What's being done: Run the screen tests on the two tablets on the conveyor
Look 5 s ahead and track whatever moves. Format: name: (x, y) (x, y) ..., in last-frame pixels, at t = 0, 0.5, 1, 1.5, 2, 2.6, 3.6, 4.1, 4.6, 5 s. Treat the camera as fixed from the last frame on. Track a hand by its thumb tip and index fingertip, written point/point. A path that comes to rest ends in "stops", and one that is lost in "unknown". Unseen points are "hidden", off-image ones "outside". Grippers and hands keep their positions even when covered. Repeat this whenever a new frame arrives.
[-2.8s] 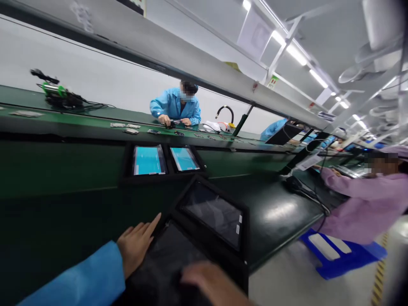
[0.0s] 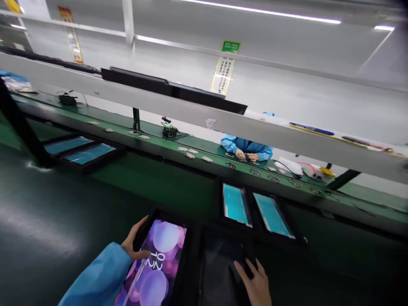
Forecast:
black-framed tablet: (155, 265) (159, 273) (155, 272) (159, 267) (158, 275) (158, 275) (152, 271) (158, 273) (155, 277) (154, 276)
black-framed tablet: (223, 272) (225, 282) (227, 294) (227, 299) (229, 300) (229, 300) outside (232, 293) stops
black two-slot tablet tray: (191, 268) (197, 276) (197, 267) (198, 268) (201, 277) stops
left hand: (147, 248)/(144, 218) (141, 299)/(147, 235) (134, 263)/(136, 239) (149, 271)/(141, 235) (148, 256)/(147, 231) (166, 231)/(171, 221) (163, 223)/(162, 228) (171, 217)/(168, 220) (162, 226)/(161, 228) (161, 226)/(160, 228)

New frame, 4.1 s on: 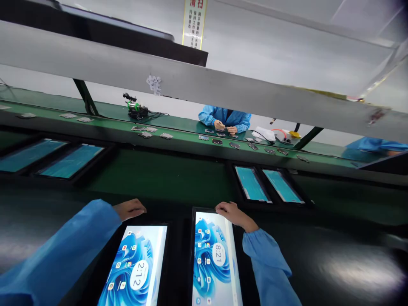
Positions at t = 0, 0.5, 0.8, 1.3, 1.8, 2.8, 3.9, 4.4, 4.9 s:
black-framed tablet: (136, 270) (136, 273) (134, 272) (140, 262) (146, 252) hidden (141, 253) (165, 251) (189, 248)
black-framed tablet: (215, 258) (213, 258) (213, 257) (214, 256) (211, 257) (214, 262) (216, 260) (260, 257) (260, 257)
left hand: (144, 211)/(143, 214) (137, 222)/(137, 223) (135, 222)/(136, 224) unknown
right hand: (213, 210)/(215, 213) (192, 234)/(189, 224) (199, 228)/(197, 215) (195, 244)/(193, 223) (201, 260)/(202, 235) (238, 269)/(245, 248) (204, 296)/(239, 269) unknown

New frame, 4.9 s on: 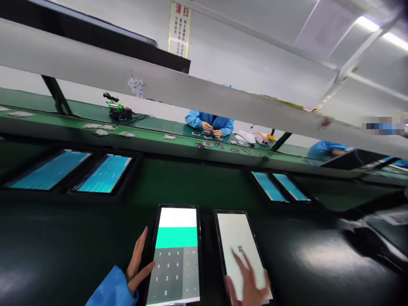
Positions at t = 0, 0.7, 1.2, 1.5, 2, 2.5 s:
left hand: (148, 257)/(143, 232) (150, 260)/(145, 236) (151, 261)/(147, 237) stops

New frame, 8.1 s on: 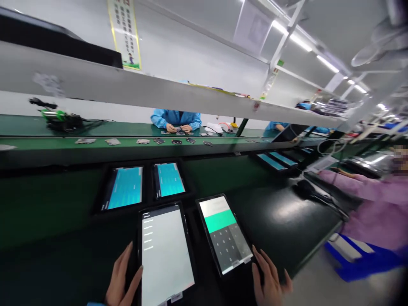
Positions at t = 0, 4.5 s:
black-framed tablet: (164, 253) outside
black-framed tablet: (224, 233) (135, 245)
black two-slot tablet tray: (199, 242) (137, 280)
left hand: (136, 264)/(129, 243) outside
right hand: (254, 267)/(254, 251) (152, 300)/(164, 255)

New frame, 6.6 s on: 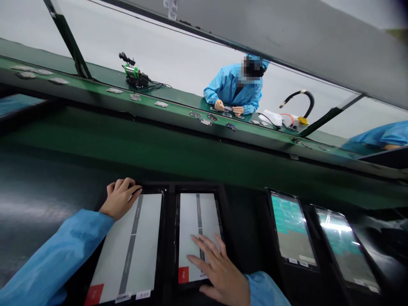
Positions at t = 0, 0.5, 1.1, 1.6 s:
left hand: (140, 190)/(141, 188) (140, 188)/(144, 190) (157, 189)/(157, 189) (124, 226)/(128, 228)
right hand: (199, 286)/(188, 256) (178, 293)/(188, 281) (204, 235)/(206, 238) (202, 225)/(198, 211)

